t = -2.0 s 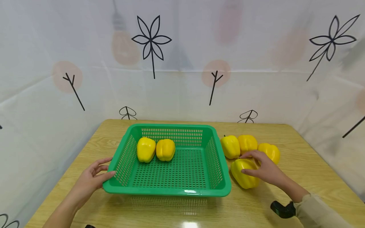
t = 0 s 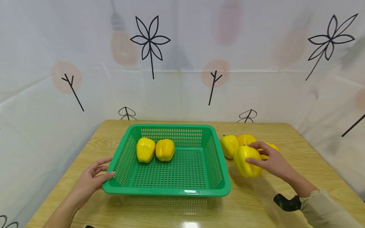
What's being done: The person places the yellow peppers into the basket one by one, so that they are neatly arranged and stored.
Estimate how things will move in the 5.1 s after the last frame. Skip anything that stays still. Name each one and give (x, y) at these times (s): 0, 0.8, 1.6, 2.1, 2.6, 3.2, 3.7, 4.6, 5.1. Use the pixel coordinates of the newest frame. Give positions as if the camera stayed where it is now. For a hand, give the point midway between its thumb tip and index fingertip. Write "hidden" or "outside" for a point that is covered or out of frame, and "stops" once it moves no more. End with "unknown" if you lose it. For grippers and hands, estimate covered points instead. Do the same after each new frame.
yellow bell pepper: (248, 161) (245, 152) (232, 145) (222, 142) (209, 139) (195, 136) (188, 137) (188, 150) (187, 152)
right hand: (254, 153) (253, 144) (239, 136) (228, 133) (214, 131) (200, 129) (190, 130) (188, 143) (192, 145)

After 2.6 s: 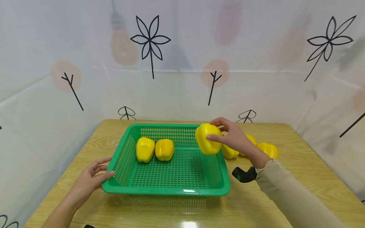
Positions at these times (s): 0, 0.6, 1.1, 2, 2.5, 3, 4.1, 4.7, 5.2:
yellow bell pepper: (208, 139) (195, 136) (187, 137) (187, 150) (187, 152) (184, 150) stops
right hand: (214, 131) (200, 129) (190, 130) (187, 143) (192, 145) (190, 142) (202, 134) (214, 138) (224, 141)

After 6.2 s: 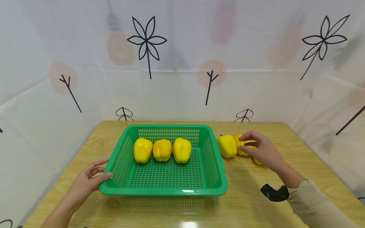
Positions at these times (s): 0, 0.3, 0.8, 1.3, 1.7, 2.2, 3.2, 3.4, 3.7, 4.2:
yellow bell pepper: (261, 158) (261, 158) (261, 158) (261, 158) (264, 154) (264, 153) (265, 147) (265, 146) (262, 144) (256, 140)
right hand: (244, 145) (251, 147) (258, 152) (265, 154) (267, 154) (267, 153) (270, 148) (269, 147) (267, 145) (261, 141)

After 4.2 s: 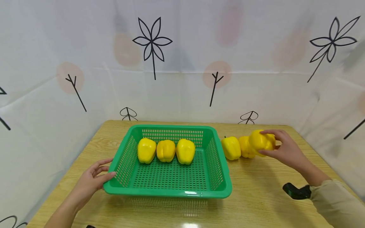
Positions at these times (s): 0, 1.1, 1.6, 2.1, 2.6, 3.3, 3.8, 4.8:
yellow bell pepper: (262, 142) (238, 135) (222, 134) (204, 134) (192, 135) (176, 138) (161, 145) (153, 173)
right hand: (266, 143) (242, 137) (226, 135) (208, 136) (195, 136) (178, 140) (163, 148) (157, 177)

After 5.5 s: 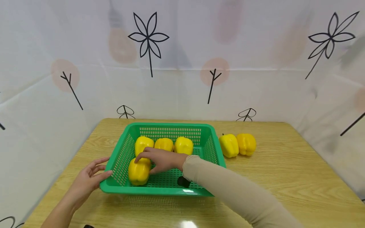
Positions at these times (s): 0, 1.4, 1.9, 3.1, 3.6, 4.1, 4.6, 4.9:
right hand: (147, 170) (174, 154) (193, 151) (229, 149) (237, 147) (244, 144) (247, 142) (248, 140)

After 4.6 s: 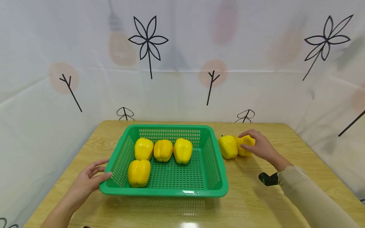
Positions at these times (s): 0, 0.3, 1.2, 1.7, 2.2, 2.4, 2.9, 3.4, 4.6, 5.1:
yellow bell pepper: (246, 146) (246, 145) (247, 152) (248, 155) (247, 151) (246, 150) (241, 148) (232, 144) (194, 147) (178, 149)
right hand: (246, 143) (247, 141) (250, 151) (252, 155) (251, 152) (250, 151) (246, 149) (238, 145) (200, 148) (182, 150)

